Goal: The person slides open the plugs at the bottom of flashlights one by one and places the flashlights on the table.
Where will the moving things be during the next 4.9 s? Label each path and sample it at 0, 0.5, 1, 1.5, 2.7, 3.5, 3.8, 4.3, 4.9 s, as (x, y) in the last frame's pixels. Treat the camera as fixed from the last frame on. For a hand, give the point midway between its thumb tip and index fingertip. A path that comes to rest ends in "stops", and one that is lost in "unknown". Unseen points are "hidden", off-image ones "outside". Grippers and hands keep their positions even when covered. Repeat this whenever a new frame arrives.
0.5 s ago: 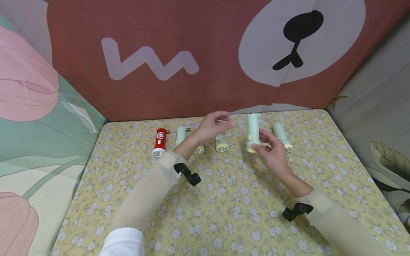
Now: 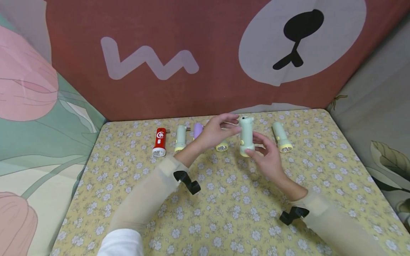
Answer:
pale green flashlight with yellow rim: (247, 136) (242, 138) (241, 138) (241, 138) (240, 140) (239, 143) (239, 143) (237, 145) (236, 146)
left hand: (242, 123) (242, 126) (242, 124) (242, 124) (241, 130) (240, 130) (239, 129) (239, 132) (238, 133)
right hand: (250, 141) (246, 145) (245, 145) (245, 143) (242, 145) (241, 147) (241, 148) stops

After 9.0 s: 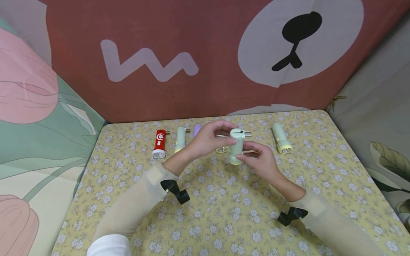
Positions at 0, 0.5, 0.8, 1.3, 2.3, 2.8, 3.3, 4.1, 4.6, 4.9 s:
pale green flashlight with yellow rim: (236, 146) (238, 143) (238, 140) (239, 135) (240, 130) (241, 129) (240, 132) stops
left hand: (239, 136) (239, 128) (238, 123) (238, 117) (239, 115) (240, 117) (239, 120) (239, 125) stops
right hand: (240, 150) (241, 148) (242, 145) (244, 139) (245, 132) (246, 131) (245, 133) stops

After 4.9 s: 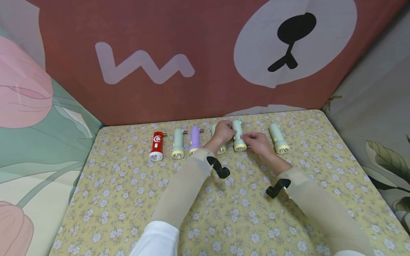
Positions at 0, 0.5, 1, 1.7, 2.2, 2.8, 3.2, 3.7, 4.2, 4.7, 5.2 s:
right hand: (244, 135) (244, 136) (245, 136) (244, 136) (250, 135) (266, 130) (279, 125) (287, 128) (284, 134) stops

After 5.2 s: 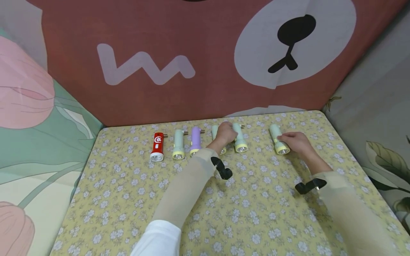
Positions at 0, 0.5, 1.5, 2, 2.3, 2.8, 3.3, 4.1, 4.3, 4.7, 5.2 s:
pale green flashlight with yellow rim: (278, 139) (280, 138) (277, 133) (272, 133) (267, 133) (258, 138) (254, 140) (250, 142) stops
left hand: (236, 128) (238, 129) (238, 116) (247, 118) (247, 120) (247, 124) (250, 127) (251, 129) (252, 129) (252, 130) (252, 133)
right hand: (283, 135) (285, 134) (282, 129) (275, 130) (270, 132) (261, 137) (256, 140) (252, 142) (251, 143) (250, 144) (251, 148)

